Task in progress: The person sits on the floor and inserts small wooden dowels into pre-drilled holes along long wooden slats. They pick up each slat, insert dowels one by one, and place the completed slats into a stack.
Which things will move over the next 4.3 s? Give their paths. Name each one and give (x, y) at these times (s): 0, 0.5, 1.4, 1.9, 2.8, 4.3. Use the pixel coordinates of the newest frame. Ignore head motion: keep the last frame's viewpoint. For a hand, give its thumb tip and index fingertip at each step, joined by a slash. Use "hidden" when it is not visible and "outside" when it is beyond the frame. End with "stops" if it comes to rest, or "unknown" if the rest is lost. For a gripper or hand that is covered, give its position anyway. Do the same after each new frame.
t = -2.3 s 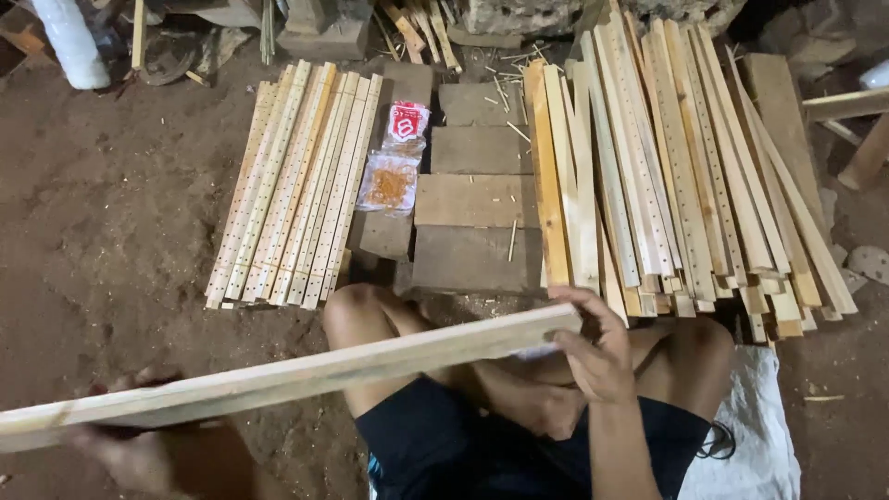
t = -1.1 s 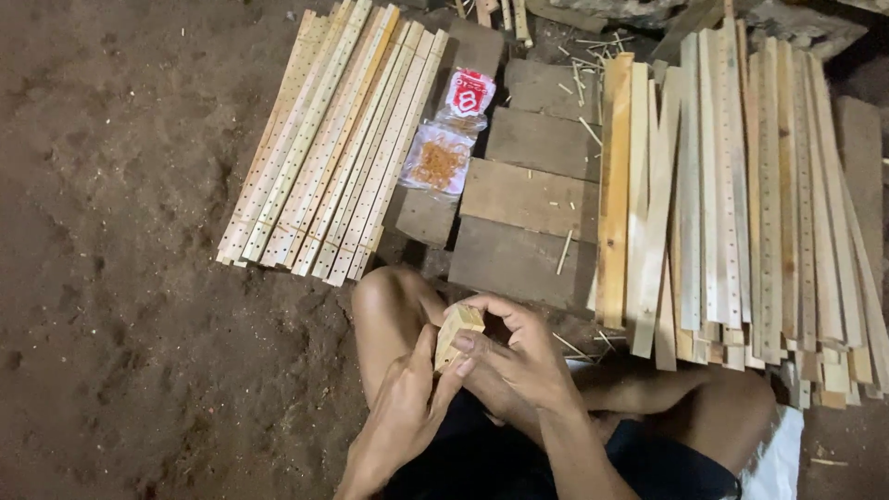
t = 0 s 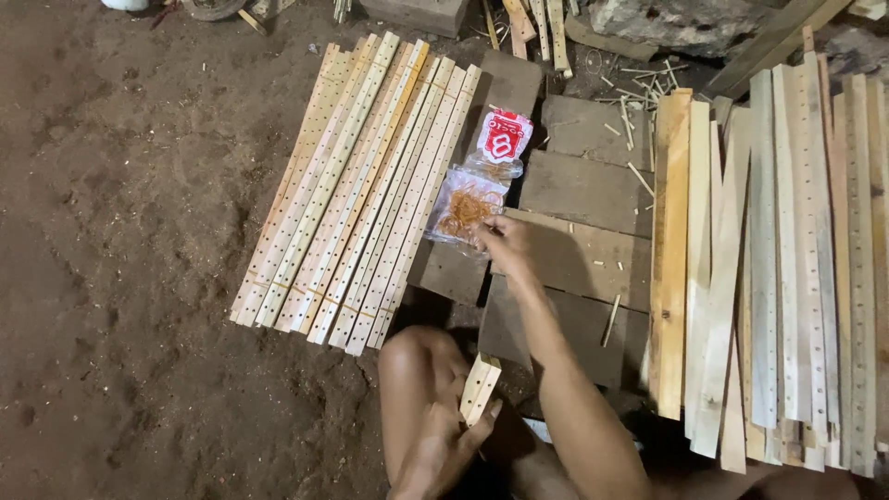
pair of drilled wooden slats: (469, 414) (476, 441) outside outside outside outside
orange rubber band: (476, 226) (520, 385) outside outside outside (610, 490)
left hand: (492, 414)/(487, 388) (514, 440)/(483, 374) outside/(591, 489) outside/(550, 458) outside/(563, 472) outside/(627, 482)
right hand: (473, 230)/(476, 225) (520, 391)/(504, 367) outside/(695, 490) outside outside outside/(620, 483)

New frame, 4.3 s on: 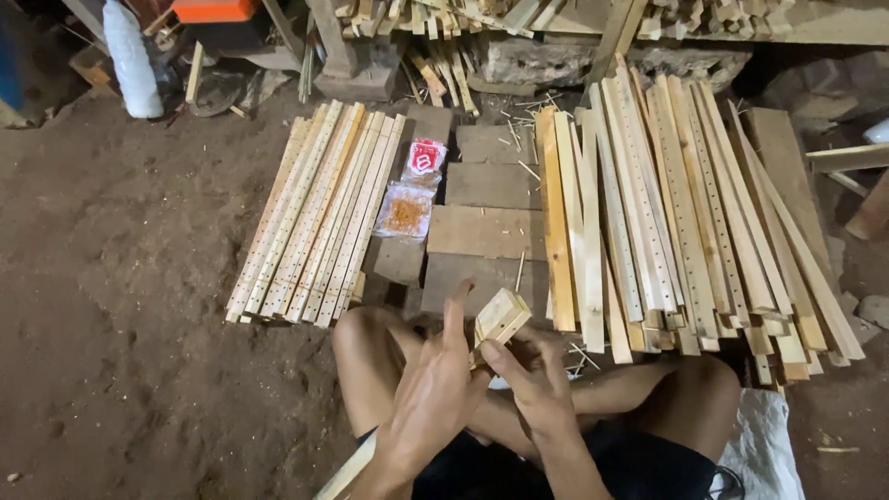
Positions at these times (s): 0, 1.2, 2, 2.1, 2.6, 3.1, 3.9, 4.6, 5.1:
pair of drilled wooden slats: (424, 396) (455, 372) (492, 273) (455, 257) (312, 196) (311, 185) (344, 219) (367, 224) (363, 218)
orange rubber band: (489, 331) (512, 314) (515, 178) (461, 156) hidden hidden hidden hidden hidden
left hand: (475, 371)/(461, 281) (500, 357)/(460, 272) (396, 410)/(385, 387) (379, 391)/(370, 373) (281, 286)/(269, 269) (276, 241)/(264, 225) (321, 254)/(309, 248) (350, 273)/(340, 251) (350, 272)/(334, 253)
right hand: (492, 354)/(499, 330) (515, 324)/(506, 296) (523, 196)/(554, 174) (464, 212)/(500, 171) (280, 243)/(270, 220) (280, 216)/(273, 196) (310, 223)/(313, 201) (339, 235)/(342, 213) (342, 231)/(347, 204)

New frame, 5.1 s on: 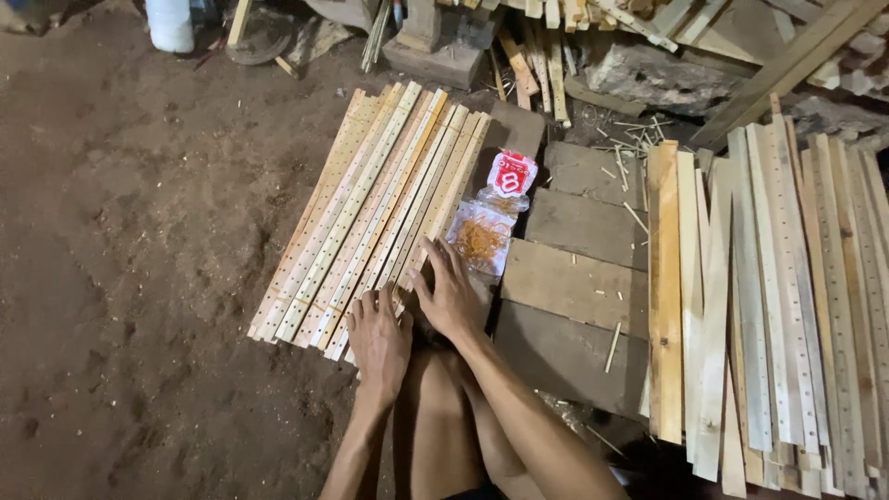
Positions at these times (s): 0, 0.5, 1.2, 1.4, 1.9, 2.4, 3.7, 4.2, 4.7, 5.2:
pale drilled wooden slat: (715, 317) (715, 317) (700, 303) (695, 300) (681, 299) (603, 322) (593, 323) (596, 318) (708, 417) (630, 470)
pale drilled wooden slat: (689, 292) (689, 292) (689, 292) (689, 292) (689, 292) (689, 292) (733, 345) (640, 344) (794, 488) outside
left hand: (406, 316)/(391, 290) (512, 374)/(504, 334) (726, 455)/(697, 429) (745, 452)/(693, 428) (747, 442)/(697, 406) (655, 397)/(671, 407) (651, 397)/(654, 384) (652, 399)/(635, 368) outside outside
right hand: (412, 274)/(423, 240) (521, 340)/(540, 306) (719, 466)/(744, 434) (720, 460)/(732, 427) (698, 482)/(715, 447) outside/(690, 474) (713, 480)/(690, 456) outside/(645, 480) outside outside

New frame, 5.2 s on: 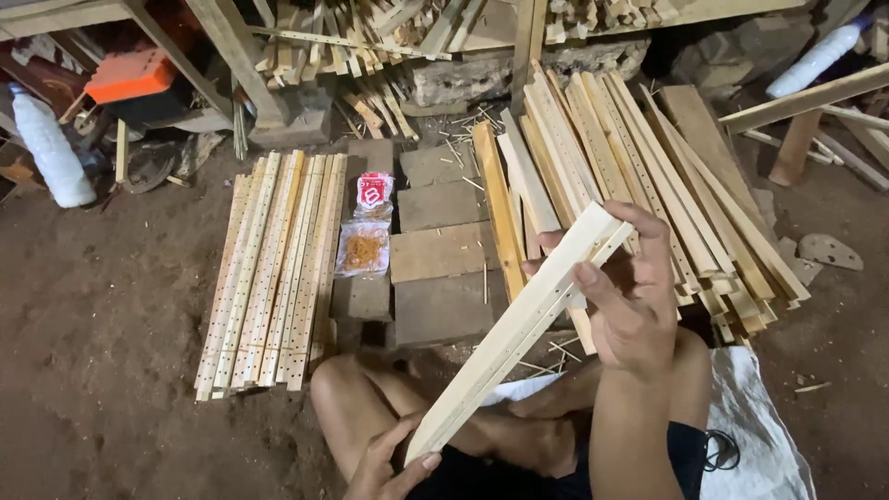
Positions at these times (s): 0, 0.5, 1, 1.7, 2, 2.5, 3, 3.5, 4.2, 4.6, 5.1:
pale drilled wooden slat: (479, 361) (446, 393) (441, 415) (414, 426) (394, 421) (366, 406) (342, 393) (369, 376) (439, 406) stops
pale drilled wooden slat: (492, 369) (460, 400) (453, 419) (424, 430) (401, 422) (363, 396) (337, 381) (374, 372) (451, 410) stops
orange rubber band: hidden hidden hidden hidden hidden hidden (347, 232) (409, 358) (518, 326) (482, 367) (500, 347)
left hand: (434, 462)/(437, 420) (470, 425)/(439, 383) (456, 430)/(447, 405) (435, 449)/(433, 409) (418, 434)/(416, 426) (380, 412)/(385, 425) (357, 391)/(363, 392) (388, 376)/(389, 366) (466, 416)/(442, 393) (467, 421)/(436, 406) (464, 412)/(421, 375)
right hand: (577, 272)/(608, 207) (502, 340)/(526, 282) (471, 368)/(490, 301) (444, 371)/(434, 330) (414, 358)/(407, 335) (384, 262)/(383, 257) (356, 234)/(356, 230) (405, 371)/(398, 363) (506, 351)/(508, 294) (502, 396)/(499, 371) (591, 362)/(580, 362)

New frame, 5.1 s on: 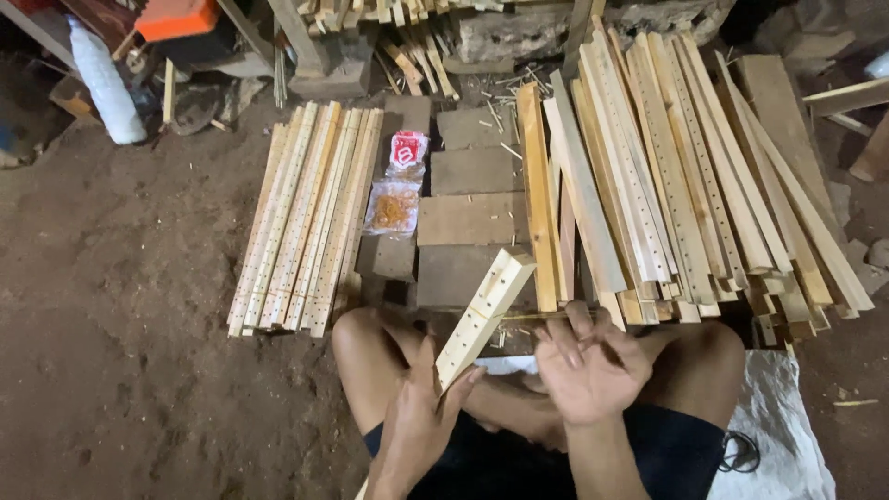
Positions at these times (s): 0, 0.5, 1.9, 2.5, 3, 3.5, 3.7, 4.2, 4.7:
pale drilled wooden slat: (444, 368) (450, 377) (449, 378) (247, 322) (255, 376) (397, 376) (382, 402) (428, 404) (418, 388)
pale drilled wooden slat: (456, 374) (460, 384) (458, 386) (254, 311) (254, 362) (392, 362) (376, 392) (439, 406) (430, 388)
orange rubber band: (511, 317) (523, 330) (497, 323) (114, 265) outside (241, 439) (295, 453) hidden hidden
left hand: (471, 377)/(431, 337) (480, 390)/(446, 364) (486, 391)/(452, 357) (271, 321)/(281, 299) (70, 414)/(121, 365) (280, 416)/(335, 391) (380, 465)/(387, 461) (452, 417)/(440, 371) (450, 404)/(419, 370)
right hand: (607, 340)/(594, 338) (550, 305)/(542, 257) (518, 338)/(502, 301) (462, 435)/(434, 364) (524, 351)/(517, 320) (499, 324)/(500, 285) (445, 365)/(443, 321) (441, 408)/(433, 347) (426, 390)/(429, 337)

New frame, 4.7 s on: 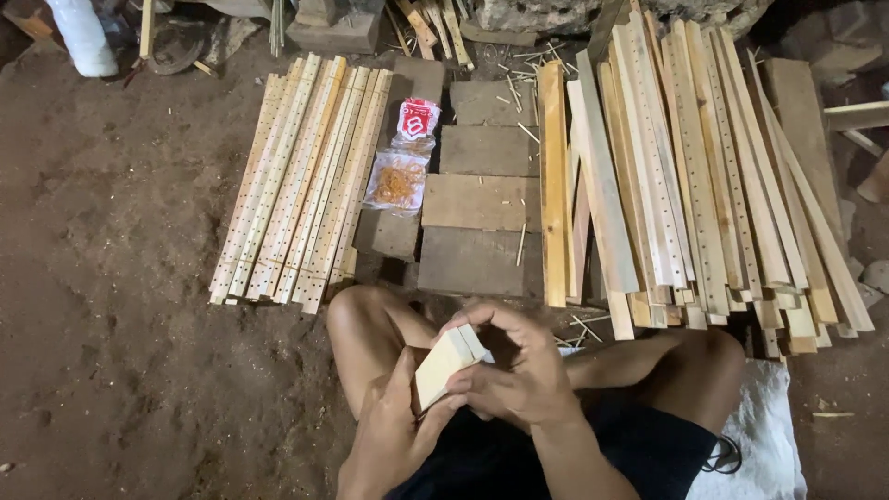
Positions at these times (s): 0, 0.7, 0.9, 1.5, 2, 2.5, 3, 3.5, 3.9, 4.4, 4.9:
pale drilled wooden slat: (433, 385) (387, 335) (382, 322) (365, 301) (368, 309) (395, 320) (440, 353) (438, 406) (454, 356) (453, 385) (444, 411)
pale drilled wooden slat: (446, 386) (397, 336) (391, 323) (375, 301) (378, 310) (405, 321) (452, 357) (446, 415) (465, 363) (464, 392) (451, 419)
orange rubber band: hidden hidden hidden (402, 169) (417, 167) (432, 310) (485, 347) (510, 358) (500, 354) (495, 350) (529, 361)
left hand: (462, 402)/(431, 362) (404, 330)/(403, 333) (401, 318)/(402, 317) (385, 297)/(389, 300) (387, 310)/(391, 312) (419, 318)/(410, 295) (477, 357)/(476, 340) (518, 401)/(492, 360) (494, 362)/(486, 325) (527, 388)/(487, 341) (532, 401)/(491, 357)
right hand: (447, 391)/(452, 334) (412, 215)/(413, 211) (400, 198)/(406, 196) (402, 174)/(402, 175) (419, 180)/(418, 173) (435, 313)/(429, 306) (505, 340)/(491, 318) (517, 388)/(511, 322) (551, 404)/(558, 410) (568, 353)/(556, 301) (547, 356)/(539, 330)

